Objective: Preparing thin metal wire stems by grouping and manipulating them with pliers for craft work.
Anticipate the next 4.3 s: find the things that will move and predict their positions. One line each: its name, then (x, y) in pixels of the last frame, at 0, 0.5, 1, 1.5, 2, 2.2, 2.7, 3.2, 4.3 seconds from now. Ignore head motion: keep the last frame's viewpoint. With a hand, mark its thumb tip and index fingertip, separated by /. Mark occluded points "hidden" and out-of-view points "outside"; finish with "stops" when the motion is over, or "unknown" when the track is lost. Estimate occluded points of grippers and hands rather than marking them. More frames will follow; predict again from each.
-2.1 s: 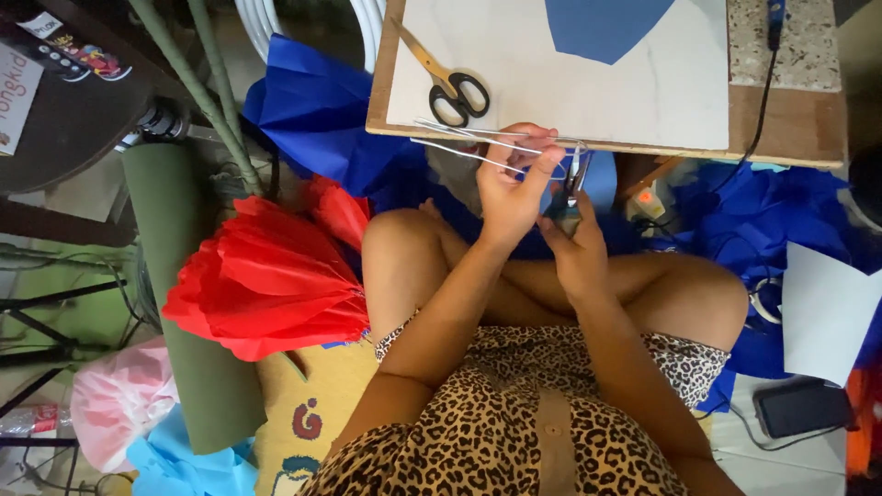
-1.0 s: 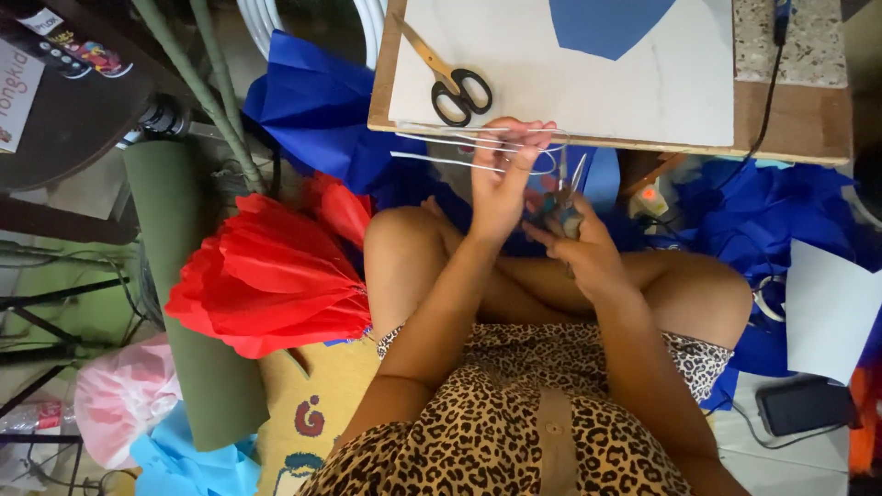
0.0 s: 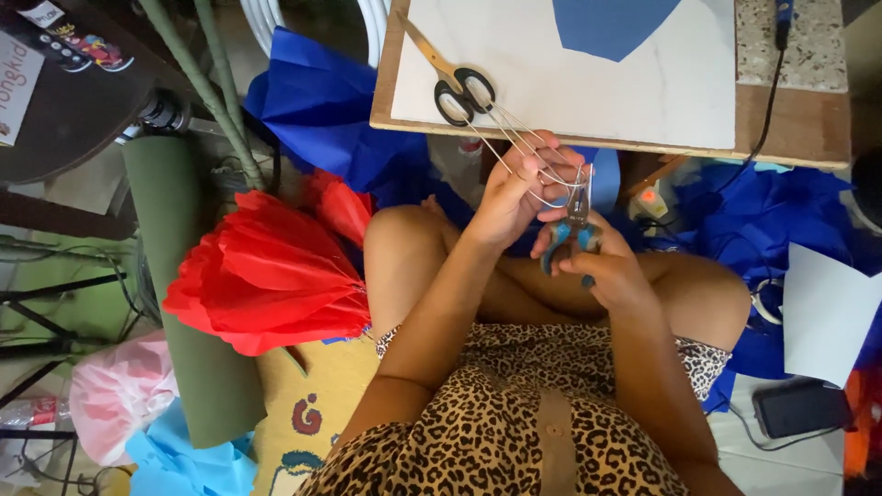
bundle of bent white wires: (521, 149) (531, 155) (530, 150) (532, 154) (515, 148) (518, 149) (499, 133) (557, 188) (554, 197)
blue-handled needle-nose pliers: (576, 231) (585, 231) (582, 237) (581, 248) (587, 251) (593, 253) (602, 212) (611, 176) (606, 186)
left hand: (522, 153)/(548, 141) (550, 180)/(573, 142) (540, 177)/(570, 147) (532, 186)/(562, 165) (555, 190)/(562, 170) (564, 189)/(567, 169) (558, 164)/(553, 131) (576, 244)/(578, 176) (523, 151)/(542, 180)
right hand: (564, 267)/(549, 215) (553, 263)/(559, 207) (555, 264)/(554, 224) (552, 262)/(543, 250) (569, 266)/(551, 264) (577, 271)/(556, 266) (578, 226)/(582, 196) (567, 197)/(584, 169) (569, 201)/(575, 181)

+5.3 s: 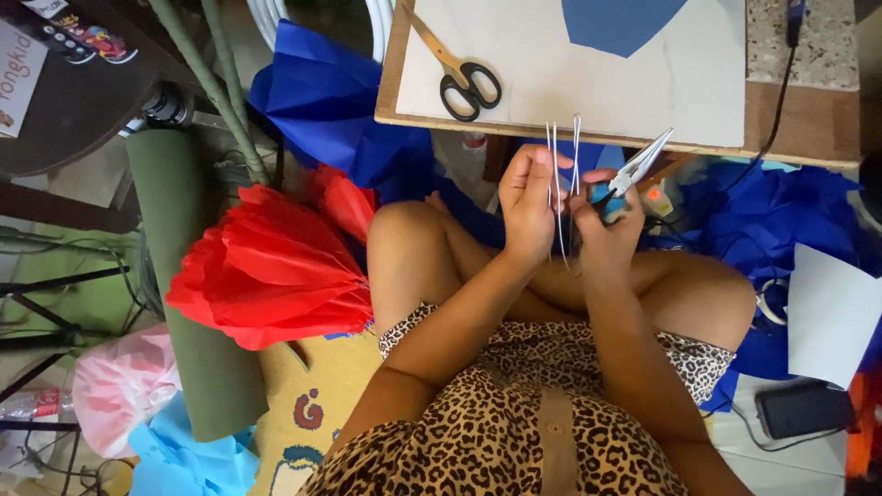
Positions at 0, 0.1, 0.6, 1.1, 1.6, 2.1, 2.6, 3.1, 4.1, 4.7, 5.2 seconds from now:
bundle of bent white wires: (565, 196) (566, 193) (574, 145) (570, 119) (573, 134) (577, 134) (567, 136) (515, 114) (510, 122) (507, 136) (535, 226)
blue-handled needle-nose pliers: (617, 187) (618, 188) (629, 145) (588, 186) (586, 189) (584, 190) (581, 195) (571, 198) (570, 193) (589, 200) (647, 202)
left hand: (540, 152)/(563, 167) (543, 151)/(562, 168) (561, 151)/(589, 131) (572, 141)/(583, 122) (569, 152)/(593, 121) (568, 152)/(594, 131) (558, 144)/(579, 147) (509, 107)/(527, 113) (490, 113)/(524, 147) (496, 132)/(528, 166) (482, 153)/(550, 201)
right hand: (576, 199)/(591, 180) (576, 197)/(591, 177) (588, 143)/(604, 127) (558, 194)/(574, 180) (557, 199)/(570, 193) (553, 201)/(561, 195) (557, 216)/(560, 198) (533, 214)/(546, 190) (550, 203)/(556, 192) (554, 202)/(562, 195) (596, 226)/(602, 210)

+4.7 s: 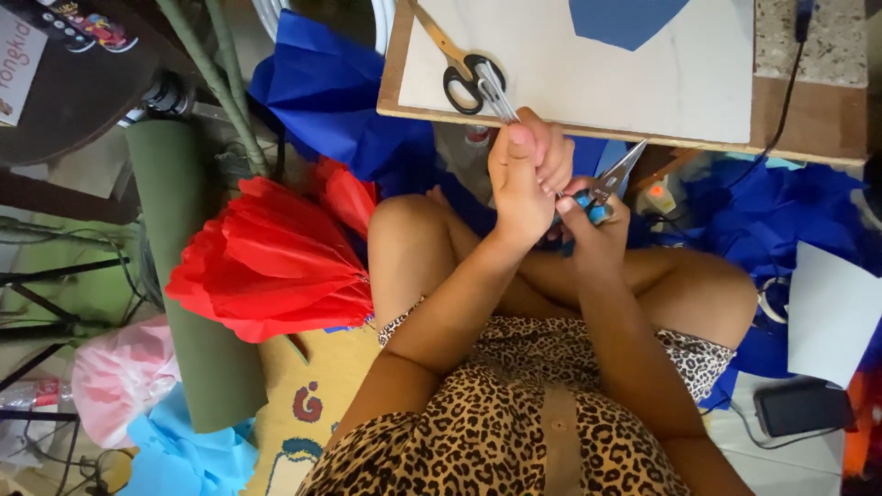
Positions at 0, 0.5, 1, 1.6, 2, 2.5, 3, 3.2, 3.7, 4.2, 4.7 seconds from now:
bundle of bent white wires: (518, 130) (543, 223) (540, 210) (537, 171) (538, 174) (536, 179) (538, 186) (538, 187) (543, 188) (547, 184) (547, 180)
blue-handled needle-nose pliers: (598, 197) (658, 200) (624, 159) (607, 193) (600, 203) (592, 214) (587, 220) (592, 222) (597, 221) (598, 218) (598, 211)
left hand: (509, 125)/(540, 161) (493, 146)/(561, 197) (569, 198)/(580, 196) (567, 175)/(568, 162) (567, 179)/(562, 154) (565, 181)/(560, 156) (573, 191)/(565, 177) (576, 191)/(567, 179) (580, 192)/(572, 181) (579, 184)/(570, 180) (577, 175)/(572, 177)
right hand: (563, 199)/(570, 192) (605, 224)/(612, 207) (606, 182)/(613, 122) (596, 215)/(602, 150) (594, 227)/(595, 157) (590, 246)/(586, 174) (583, 251)/(582, 194) (587, 248)/(583, 199) (588, 248)/(579, 212) (593, 247)/(578, 214) (595, 241)/(586, 206)

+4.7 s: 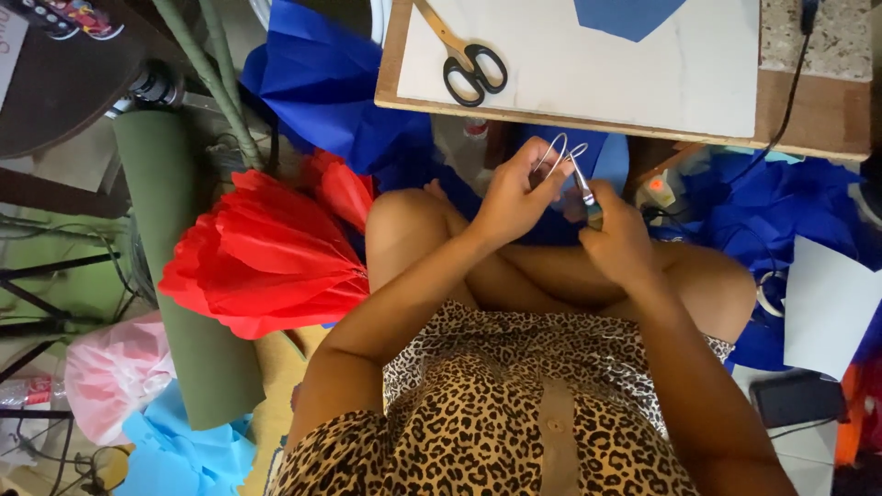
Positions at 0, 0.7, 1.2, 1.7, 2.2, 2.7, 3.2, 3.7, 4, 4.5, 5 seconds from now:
bundle of bent white wires: (537, 174) (534, 176) (536, 177) (537, 178) (541, 179) (541, 178) (539, 184) (536, 187) (527, 141) (555, 123) (620, 92)
blue-handled needle-nose pliers: (590, 204) (593, 193) (599, 193) (597, 188) (603, 185) (599, 178) (612, 188) (627, 183) (627, 173) (600, 179) (635, 170)
left hand: (567, 168)/(562, 170) (570, 161)/(575, 152) (569, 169)/(573, 158) (567, 165)/(573, 154) (575, 165)/(576, 156) (569, 162)/(569, 156) (575, 171)/(580, 159) (551, 168)/(581, 173) (517, 101)/(540, 95) (556, 97)/(577, 58) (604, 143)/(595, 132)
right hand: (586, 234)/(577, 199) (584, 231)/(579, 165) (594, 228)/(587, 178) (562, 199)/(587, 175) (580, 189)/(593, 199) (585, 181)/(596, 187) (596, 202)/(603, 205) (619, 190)/(630, 181) (600, 182)/(594, 177) (568, 197)/(573, 182) (597, 163)/(606, 161)

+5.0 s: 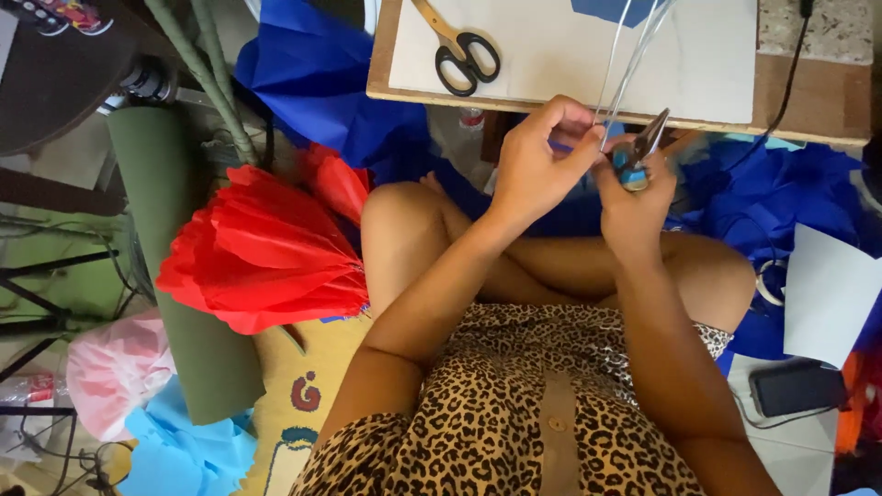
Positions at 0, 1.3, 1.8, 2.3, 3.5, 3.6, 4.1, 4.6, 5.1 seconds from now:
bundle of bent white wires: (619, 83) (601, 114) (568, 141) (556, 157) (554, 157) (554, 158) (559, 151) (553, 164) (547, 172)
blue-handled needle-nose pliers: (634, 163) (633, 174) (594, 201) (629, 158) (619, 160) (618, 157) stops
left hand: (602, 135)/(594, 124) (591, 160)/(583, 151) (578, 101)/(610, 89) (581, 162)/(581, 138) (580, 145)/(592, 155) (581, 139)/(593, 156) (584, 129)/(596, 157) (577, 135)/(588, 160) (581, 132)/(589, 153)
right hand: (595, 156)/(605, 154) (583, 175)/(599, 169) (553, 209)/(556, 201) (594, 170)/(603, 165) (596, 169)/(611, 182) (598, 164)/(611, 171) (599, 157)/(613, 152) (591, 164)/(596, 146) (594, 164)/(597, 137)

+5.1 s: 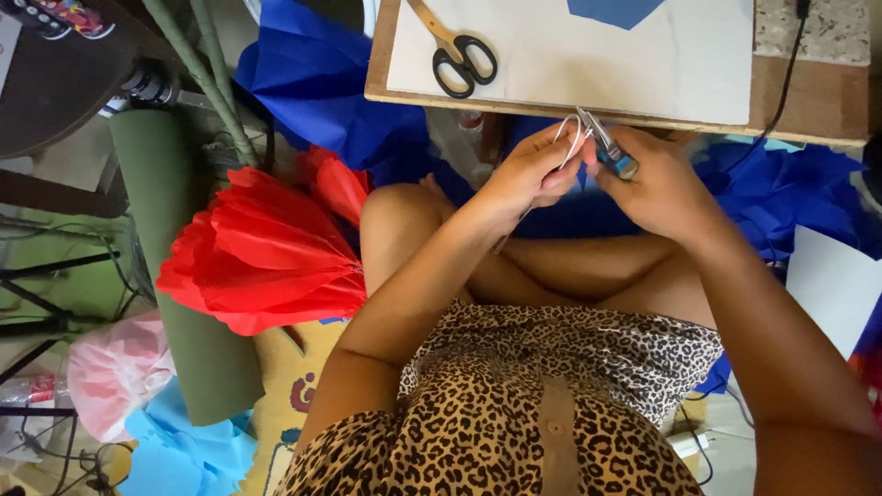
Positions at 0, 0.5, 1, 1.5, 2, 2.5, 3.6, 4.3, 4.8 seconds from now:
bundle of bent white wires: (546, 174) (551, 183) (553, 183) (552, 181) (556, 151) (560, 149) (552, 163) (547, 167) (546, 170)
left hand: (579, 134)/(587, 155) (584, 133)/(591, 159) (584, 124)/(593, 146) (574, 120)/(604, 134) (572, 125)/(595, 121) (590, 133)/(588, 130) (583, 131)/(595, 155) (576, 127)/(584, 151) (578, 136)/(590, 156)
right hand: (593, 166)/(596, 139) (600, 160)/(610, 162) (599, 141)/(611, 144) (596, 158)/(605, 160) (598, 170)/(610, 159) (602, 161)/(628, 122) (606, 172)/(620, 152) (588, 180)/(603, 136) (591, 175)/(610, 141)

